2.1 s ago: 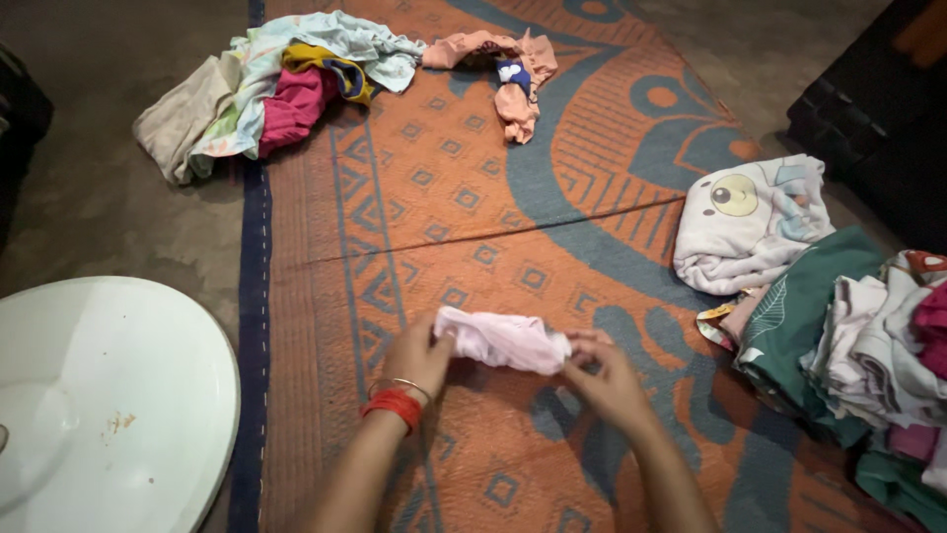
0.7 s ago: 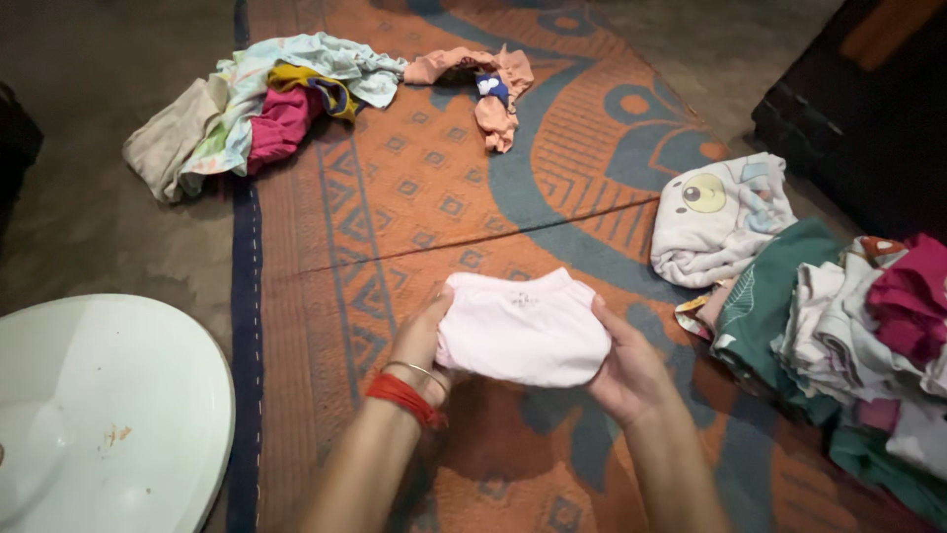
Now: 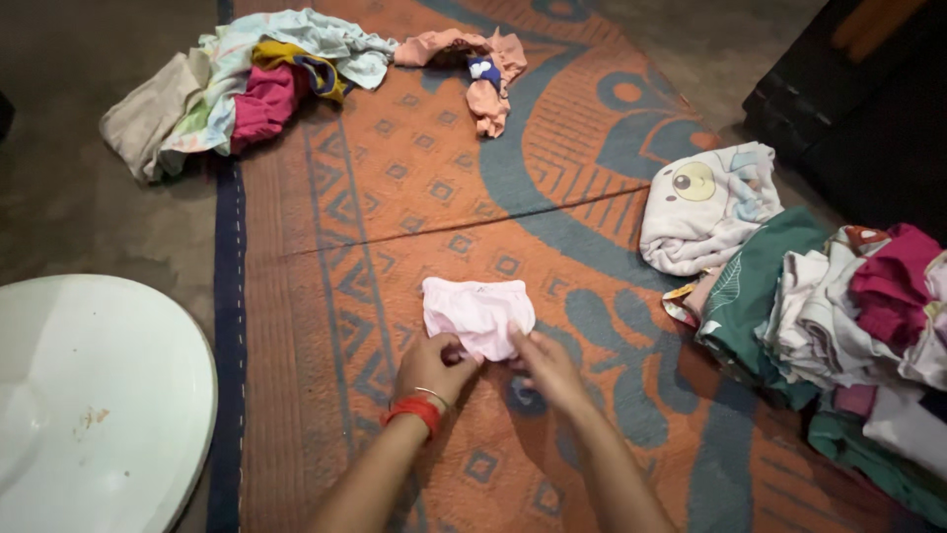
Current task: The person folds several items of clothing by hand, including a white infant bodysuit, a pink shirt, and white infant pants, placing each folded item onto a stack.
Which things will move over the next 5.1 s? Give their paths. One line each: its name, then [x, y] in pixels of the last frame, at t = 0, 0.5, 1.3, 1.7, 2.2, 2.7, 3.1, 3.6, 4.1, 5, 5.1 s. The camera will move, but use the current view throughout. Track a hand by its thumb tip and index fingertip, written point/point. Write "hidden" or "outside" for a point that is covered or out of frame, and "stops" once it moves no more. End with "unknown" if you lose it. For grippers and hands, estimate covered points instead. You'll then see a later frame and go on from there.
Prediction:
pale pink infant bloomers: [478, 314] [490, 311] [498, 333] [503, 339] [486, 320] [542, 319] [703, 282] [854, 259] [847, 241] hidden hidden
left hand: [483, 363]/[463, 363] [465, 297]/[454, 295] [471, 396]/[474, 361] [465, 319]/[458, 317] [488, 304]/[491, 287] [520, 321]/[494, 295] [664, 277]/[681, 238] [817, 269]/[825, 246] [676, 238]/[670, 186] [343, 225]/[297, 186] [338, 202]/[289, 157]
right hand: [506, 343]/[504, 352] [510, 329]/[516, 296] [518, 388]/[528, 343] [545, 333]/[543, 332] [525, 303]/[499, 304] [583, 303]/[590, 281] [730, 291]/[704, 258] [855, 258]/[869, 224] [807, 246]/[830, 230] [436, 214]/[445, 170] [407, 188]/[415, 141]

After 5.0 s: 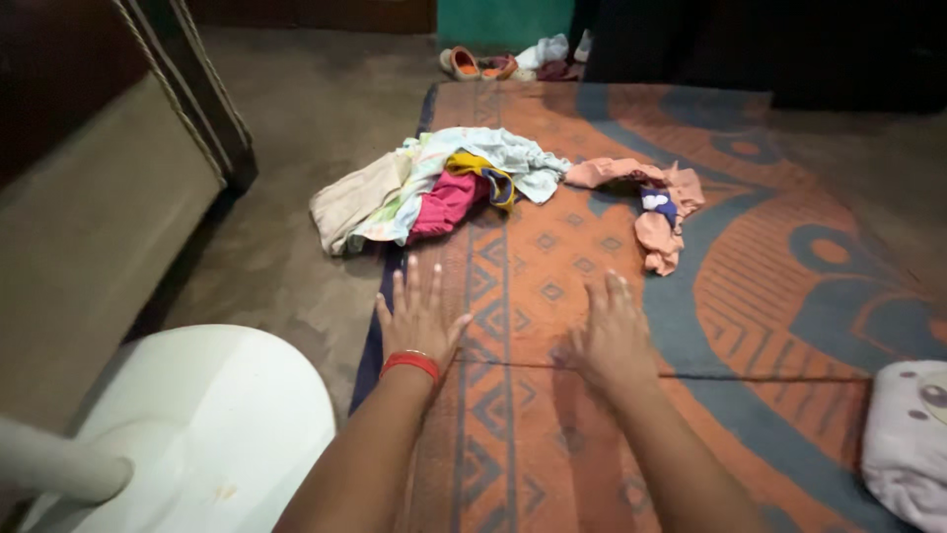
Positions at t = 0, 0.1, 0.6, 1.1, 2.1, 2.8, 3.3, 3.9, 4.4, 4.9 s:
hot pink drawstring shorts: [447, 203] [447, 203] [432, 181] [619, 313] [650, 408] outside [791, 379] [633, 458] outside [641, 523]
folded beige garment: [360, 200] [360, 200] [360, 200] [506, 309] [444, 326] stops
pastel floral print garment: [410, 185] [410, 185] [405, 158] [561, 230] [641, 437] stops
left hand: [470, 320]/[435, 272] [470, 296]/[435, 244] [413, 201]/[415, 190] [591, 391]/[584, 346] [579, 456]/[624, 392] [525, 442]/[523, 427] [561, 386]/[589, 335] outside/[571, 461] [541, 506]/[521, 494] outside/[514, 505]
right hand: [573, 332]/[592, 287] [546, 297]/[565, 251] [534, 296]/[550, 268] [596, 339]/[614, 323] [635, 456]/[630, 450] outside/[760, 521] [918, 516]/[930, 456] outside outside outside/[761, 530]

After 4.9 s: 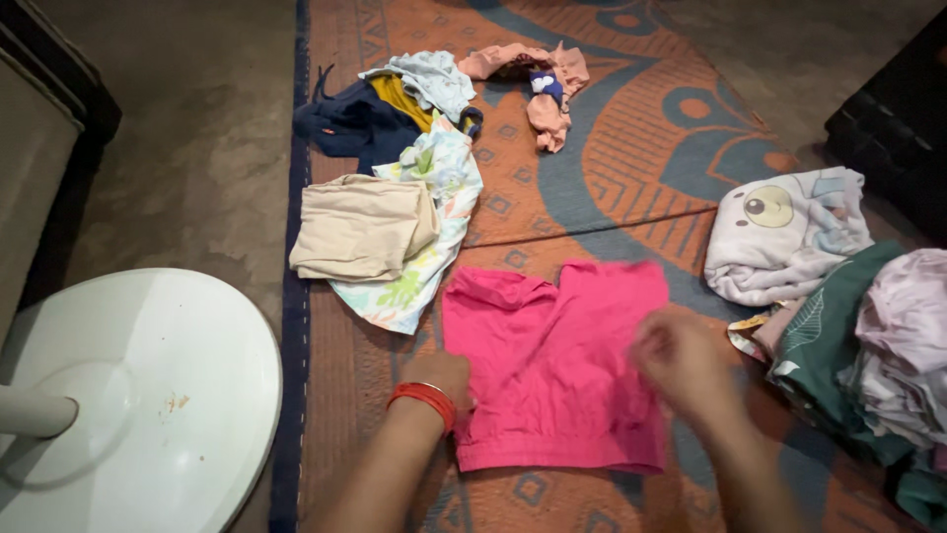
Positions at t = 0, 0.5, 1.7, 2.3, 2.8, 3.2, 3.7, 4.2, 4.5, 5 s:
hot pink drawstring shorts: [556, 367] [550, 370] [555, 352] [540, 339] [536, 364] [594, 243] [562, 330] [526, 321] [523, 318] [534, 352]
left hand: [473, 402]/[458, 377] [489, 419]/[486, 346] [501, 361]/[488, 358] [448, 341]/[429, 310] [442, 364]/[468, 332] [478, 297]/[486, 252] [477, 388]/[454, 372] [460, 400]/[487, 338] [488, 387]/[470, 370] [512, 431]/[507, 392]
right hand: [637, 354]/[638, 348] [564, 405]/[564, 367] [564, 377]/[575, 397] [622, 375]/[625, 347] [635, 413]/[602, 390] [695, 344]/[672, 298] [632, 384]/[652, 392] [504, 429]/[479, 359] [505, 425]/[493, 384] [613, 391]/[631, 354]

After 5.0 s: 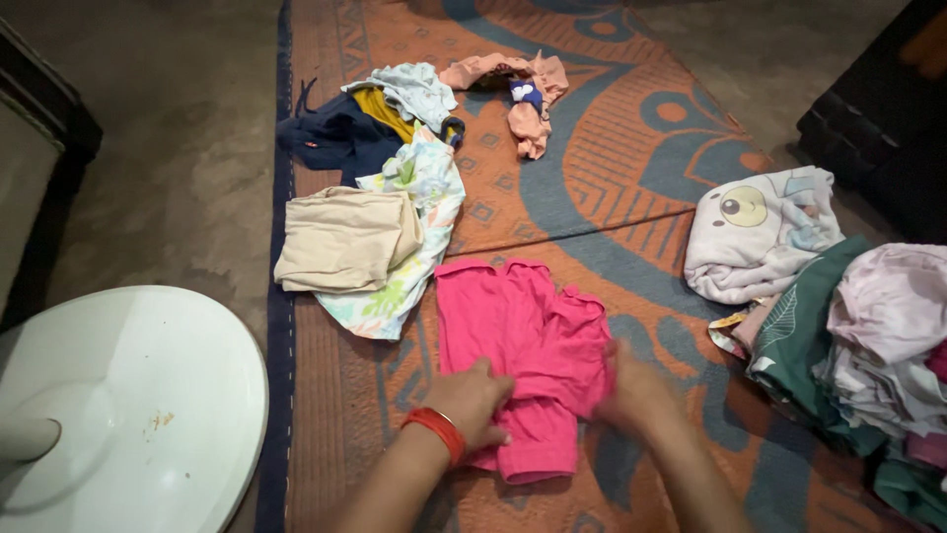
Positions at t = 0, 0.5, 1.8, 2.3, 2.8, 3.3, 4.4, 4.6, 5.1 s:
hot pink drawstring shorts: [524, 363] [512, 365] [513, 345] [525, 365] [524, 350] [527, 363] [529, 354] [572, 310] [558, 372]
left hand: [504, 443]/[498, 405] [476, 407]/[482, 396] [485, 355]/[461, 392] [483, 390]/[452, 379] [492, 409]/[506, 380] [470, 335]/[458, 314] [479, 371]/[464, 366] [485, 348]/[478, 328] [521, 387]/[494, 361]
right hand: [603, 399]/[620, 361] [544, 296]/[559, 236] [571, 368]/[583, 397] [597, 392]/[615, 379] [561, 403]/[559, 379] [580, 325]/[595, 311] [561, 350]/[568, 364] [605, 311]/[611, 298] [593, 400]/[595, 373]

